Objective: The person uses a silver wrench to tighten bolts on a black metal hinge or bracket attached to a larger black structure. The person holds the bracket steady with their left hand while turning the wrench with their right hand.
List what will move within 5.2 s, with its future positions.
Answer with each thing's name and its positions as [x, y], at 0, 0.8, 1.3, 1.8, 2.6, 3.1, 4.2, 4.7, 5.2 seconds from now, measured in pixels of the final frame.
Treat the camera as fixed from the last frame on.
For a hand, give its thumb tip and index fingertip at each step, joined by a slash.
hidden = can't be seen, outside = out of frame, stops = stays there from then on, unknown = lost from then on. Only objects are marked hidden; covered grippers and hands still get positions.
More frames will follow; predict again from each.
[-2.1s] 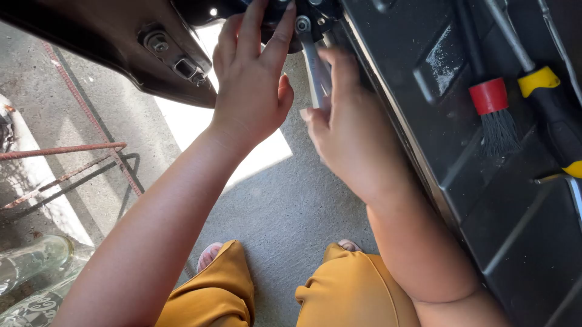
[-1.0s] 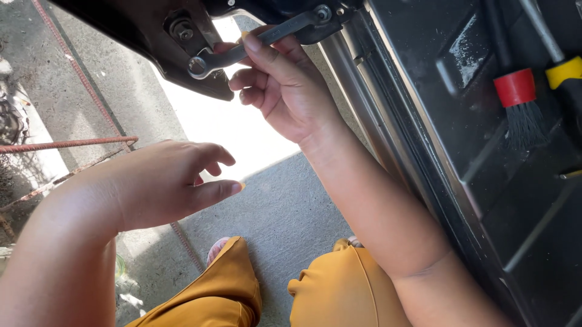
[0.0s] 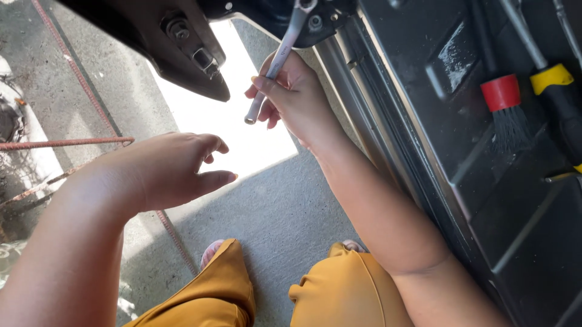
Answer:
silver ring wrench: [279, 56] [372, 58] [372, 60] [321, 80] [280, 75] [278, 72] [361, 59] [364, 57] [340, 77]
left hand: [234, 179]/[223, 153] [320, 109]/[308, 24] [318, 94]/[308, 16] [309, 91]/[309, 13] [281, 103]/[279, 111] [267, 90]/[286, 83] [288, 122]/[289, 56] [301, 99]/[300, 32] [308, 96]/[305, 25]
right hand: [253, 79]/[261, 77] [364, 69]/[379, 61] [373, 68]/[374, 55] [311, 109]/[326, 48] [274, 115]/[269, 76] [372, 42]/[385, 14] [361, 64]/[384, 75] [365, 62]/[375, 73] [340, 100]/[345, 53]

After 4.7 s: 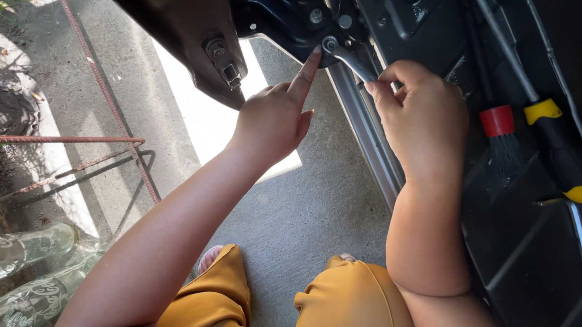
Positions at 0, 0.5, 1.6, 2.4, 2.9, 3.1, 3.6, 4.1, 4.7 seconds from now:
silver ring wrench: [371, 81] [349, 97] [278, 83] [274, 67] [387, 74] [387, 82] [383, 82] [346, 100] [287, 86]
left hand: [310, 114]/[314, 55] [317, 112]/[319, 49] [249, 109]/[249, 99] [165, 84]/[82, 48] [301, 94]/[323, 46] [314, 104]/[322, 37] [320, 100]/[321, 44] [307, 78]/[320, 41] [270, 114]/[273, 107]
right hand: [371, 86]/[381, 96] [347, 118]/[355, 76] [280, 106]/[267, 97] [280, 61]/[265, 67] [388, 87]/[406, 81] [383, 90]/[398, 89] [388, 93]/[393, 85] [339, 117]/[345, 85] [296, 118]/[285, 83]

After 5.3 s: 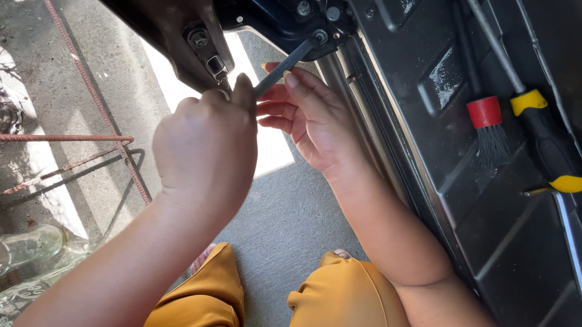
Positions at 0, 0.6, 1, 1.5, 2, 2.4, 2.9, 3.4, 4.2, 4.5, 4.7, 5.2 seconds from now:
silver ring wrench: [270, 79] [278, 44] [417, 28] [380, 50] [382, 67] [372, 69] [370, 72] [343, 85] [283, 85] [274, 80] [271, 73] [272, 52]
left hand: [229, 102]/[233, 97] [226, 128]/[248, 55] [284, 194]/[296, 117] [299, 106]/[314, 58] [274, 109]/[311, 62] [273, 109]/[311, 62] [313, 93]/[315, 31] [309, 85]/[315, 32] [256, 120]/[263, 116] [236, 113]/[238, 90] [224, 114]/[231, 84] [221, 103]/[248, 47]
right hand: [288, 78]/[267, 67] [270, 64]/[259, 53] [412, 28]/[402, 33] [388, 65]/[386, 45] [384, 75]/[403, 77] [371, 77]/[390, 79] [370, 79]/[387, 82] [339, 103]/[345, 52] [299, 107]/[279, 64] [287, 80]/[293, 83] [271, 80]/[260, 82] [270, 51]/[263, 51]

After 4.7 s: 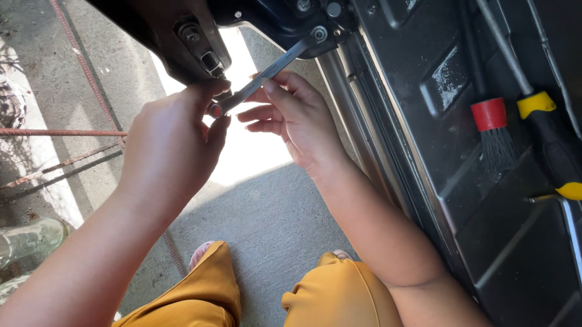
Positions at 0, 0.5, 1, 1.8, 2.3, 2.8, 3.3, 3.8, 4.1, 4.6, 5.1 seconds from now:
silver ring wrench: [266, 74] [267, 54] [261, 44] [412, 33] [392, 68] [372, 66] [373, 57] [377, 56] [375, 57] [329, 93] [274, 72]
left hand: [219, 116]/[226, 85] [213, 106]/[240, 50] [208, 76]/[202, 31] [217, 106]/[228, 76] [302, 105]/[322, 81] [299, 102]/[316, 71] [304, 111]/[317, 74] [307, 106]/[319, 67] [305, 107]/[318, 69] [287, 88]/[313, 65] [256, 146]/[274, 89]
right hand: [267, 81]/[257, 83] [265, 53]/[258, 52] [258, 47]/[249, 41] [384, 48]/[374, 35] [395, 81]/[393, 55] [379, 75]/[372, 54] [391, 72]/[379, 45] [395, 70]/[384, 46] [392, 70]/[379, 48] [314, 118]/[321, 94] [281, 126]/[259, 69]

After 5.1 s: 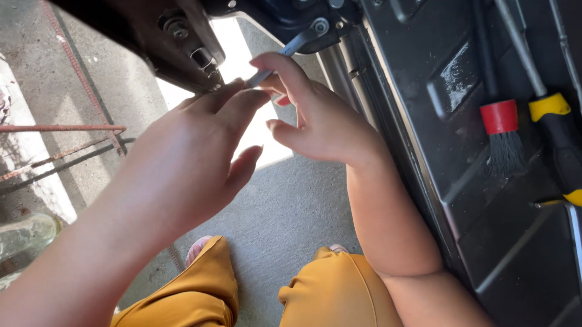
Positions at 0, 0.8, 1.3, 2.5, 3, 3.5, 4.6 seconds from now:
silver ring wrench: [268, 69] [291, 44] [362, 83] [333, 91] [265, 61] [281, 70] [368, 72]
left hand: [249, 151]/[268, 90] [227, 174]/[239, 128] [304, 125]/[311, 40] [288, 75]/[324, 23] [162, 83]/[159, 53] unknown
right hand: [276, 126]/[253, 65] [279, 73]/[288, 47] [366, 89]/[384, 96] [320, 102]/[327, 57] [241, 100]/[257, 58] [261, 79]/[268, 68] [367, 81]/[376, 76]

